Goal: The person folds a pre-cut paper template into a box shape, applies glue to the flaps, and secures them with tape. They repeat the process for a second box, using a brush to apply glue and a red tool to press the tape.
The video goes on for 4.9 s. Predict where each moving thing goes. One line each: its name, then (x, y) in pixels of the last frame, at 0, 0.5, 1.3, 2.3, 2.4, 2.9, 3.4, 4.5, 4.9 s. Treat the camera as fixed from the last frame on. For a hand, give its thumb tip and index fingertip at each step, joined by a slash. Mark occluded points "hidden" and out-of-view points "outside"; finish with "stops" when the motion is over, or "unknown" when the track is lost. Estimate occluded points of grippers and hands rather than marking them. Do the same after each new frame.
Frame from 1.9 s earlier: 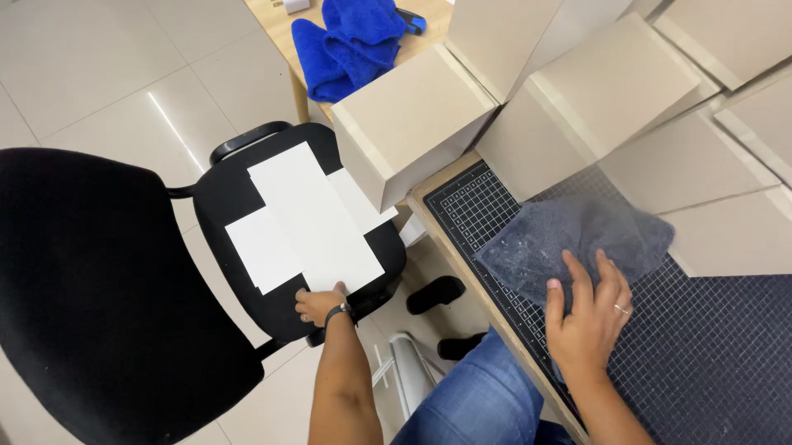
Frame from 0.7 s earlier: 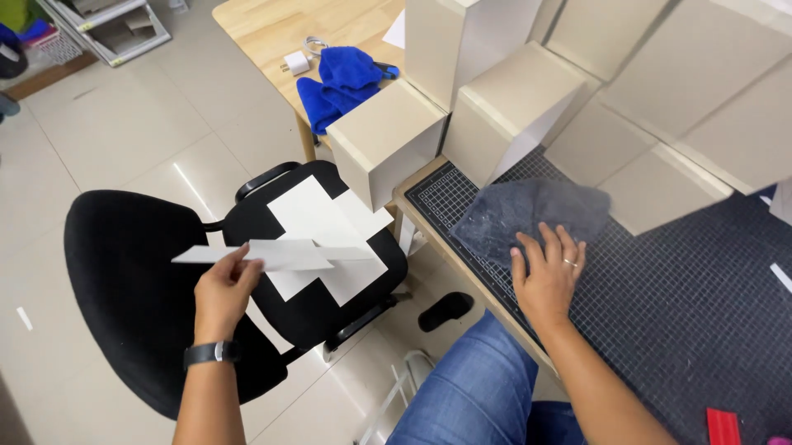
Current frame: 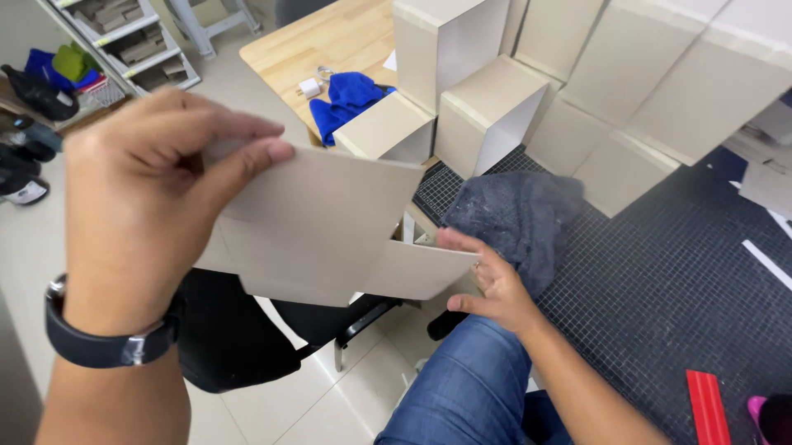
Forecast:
cross-shaped cardboard box template: (316, 229) (516, 238) (737, 295) outside outside (680, 362) (626, 309) (684, 309) (714, 334)
left hand: (284, 141)/(274, 132) (561, 41)/(556, 35) (778, 154)/outside (661, 366)/(704, 359) (644, 328)/(666, 316) (585, 287)/(584, 285) (561, 244)/(545, 238) (756, 303)/outside (752, 352)/outside
right hand: (449, 302)/(448, 234) (645, 291)/(645, 263) outside outside outside outside (752, 355)/(786, 349) (679, 384)/(689, 372) (713, 403)/(741, 389)

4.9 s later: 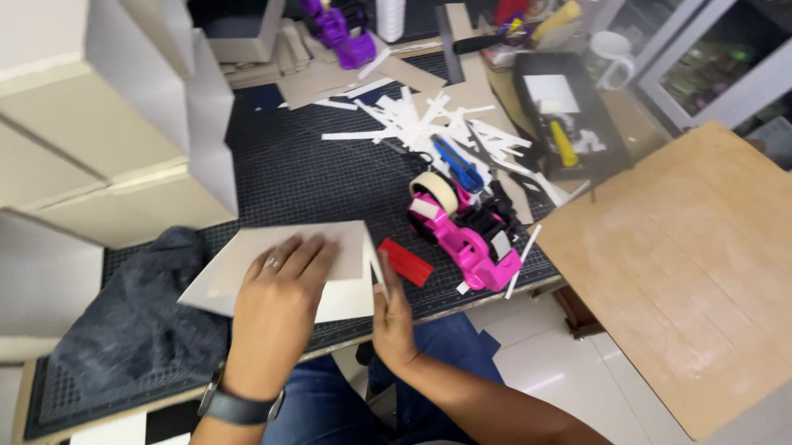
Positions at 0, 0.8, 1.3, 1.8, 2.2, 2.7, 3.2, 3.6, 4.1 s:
cross-shaped cardboard box template: (316, 269) (334, 263) (333, 262) (337, 265) (329, 259) (315, 262) stops
thin dark glue brush: (590, 177) (593, 172) (635, 145) (635, 136) (653, 140) (472, 228) (457, 220) (465, 223) (467, 218)
left hand: (318, 278)/(335, 242) (301, 265)/(311, 242) (298, 260)/(302, 236) (302, 240)/(292, 233) (320, 230)/(295, 232) (330, 218)/(294, 223) stops
right hand: (380, 289)/(384, 256) (575, 193)/(598, 169) (637, 135)/(624, 137) (639, 131)/(627, 136) (652, 137)/(633, 155) (471, 223)/(454, 224) (453, 213)/(441, 215) (465, 212)/(449, 222) (471, 209)/(454, 215)

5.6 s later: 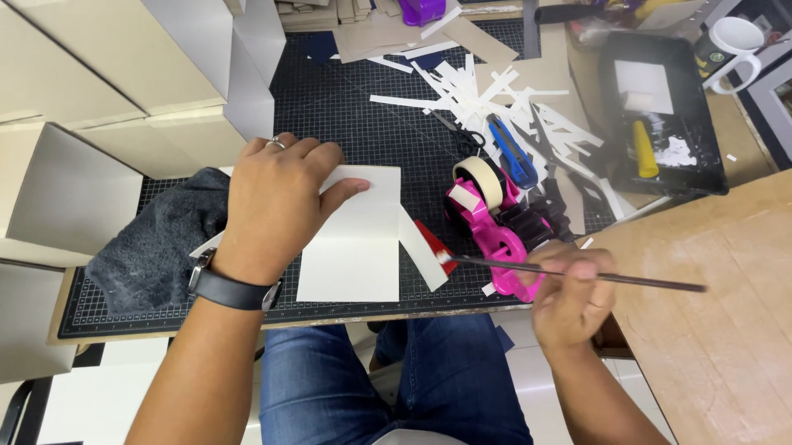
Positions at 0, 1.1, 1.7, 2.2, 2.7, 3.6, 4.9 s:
cross-shaped cardboard box template: (344, 232) (346, 233) (348, 231) (354, 225) (342, 234) (326, 227) (317, 213)
thin dark glue brush: (572, 272) (571, 258) (778, 273) (701, 198) stops
left hand: (369, 185)/(326, 174) (367, 185)/(323, 176) (357, 189)/(319, 183) (340, 183)/(346, 146) (326, 172)/(337, 139) (377, 284)/(405, 255) (199, 271)/(185, 280)
right hand: (584, 264)/(554, 266) (589, 244)/(559, 255) (763, 247)/(735, 249) outside/(788, 194) (438, 297)/(419, 182) (398, 318)/(405, 217) (387, 308)/(388, 204)

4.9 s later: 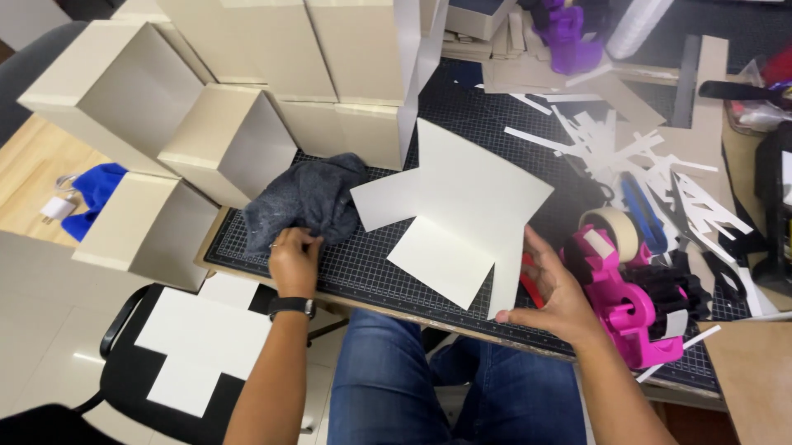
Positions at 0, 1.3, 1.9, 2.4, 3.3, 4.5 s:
left hand: (320, 240)/(310, 244) (485, 269)/(518, 232) (478, 276)/(520, 237) (479, 272)/(519, 237) (474, 283)/(518, 240) (493, 303)/(517, 244)
right hand: (496, 322)/(525, 226) (489, 309)/(530, 248) (492, 308)/(529, 247) (491, 307)/(528, 247) (488, 309)/(528, 248) (489, 309)/(523, 255)

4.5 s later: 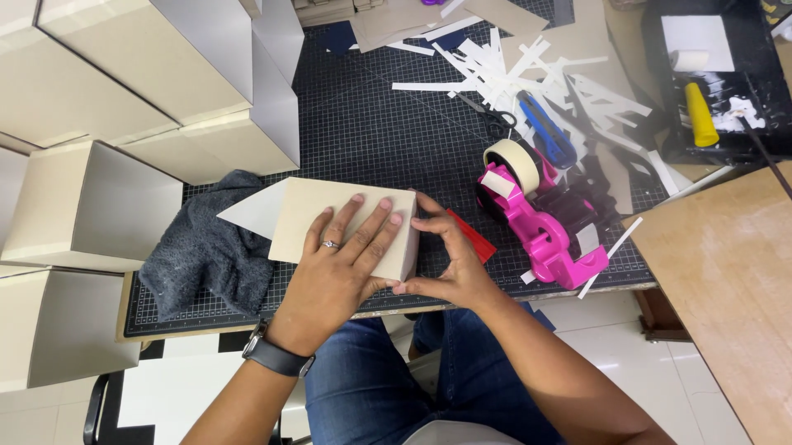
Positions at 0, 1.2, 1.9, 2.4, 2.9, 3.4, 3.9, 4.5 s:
left hand: (401, 283)/(399, 219) (404, 286)/(399, 220) (403, 287)/(398, 219) (403, 287)/(397, 220) (403, 290)/(397, 220) (404, 290)/(399, 221) (401, 291)/(402, 221) (396, 280)/(399, 249)

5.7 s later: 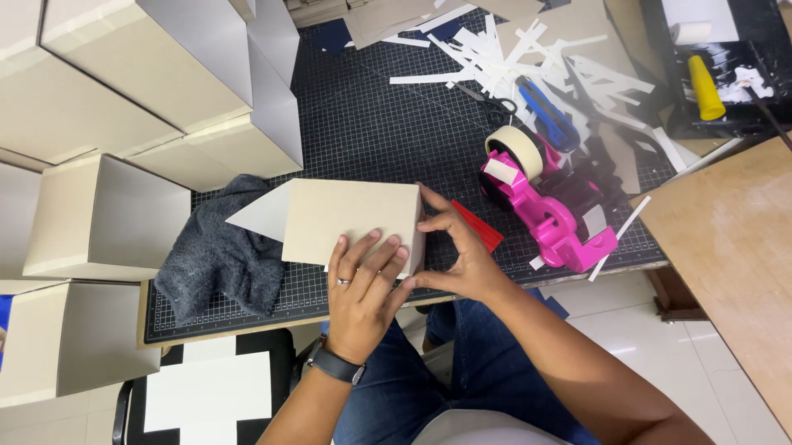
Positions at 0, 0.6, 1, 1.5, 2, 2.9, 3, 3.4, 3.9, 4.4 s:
small piece of white tape: hidden (596, 212) (596, 212) (583, 198) (496, 224) (412, 250) (412, 250) (411, 251) (404, 252) (404, 251)
left hand: (418, 276)/(408, 250) (421, 275)/(407, 254) (418, 275)/(406, 254) (418, 271)/(405, 252) (422, 273)/(405, 251) (420, 270)/(402, 252) (420, 271)/(403, 254) (420, 269)/(409, 239) (400, 259)/(404, 239) (401, 259)/(405, 240)
right hand: (405, 284)/(418, 230) (600, 153)/(577, 170) (591, 147)/(581, 156) (578, 180)/(597, 191) (520, 226)/(514, 221) (431, 251)/(424, 247) (431, 252)/(423, 248) (427, 250)/(422, 248) (412, 248)/(413, 252) (410, 247)/(412, 253)

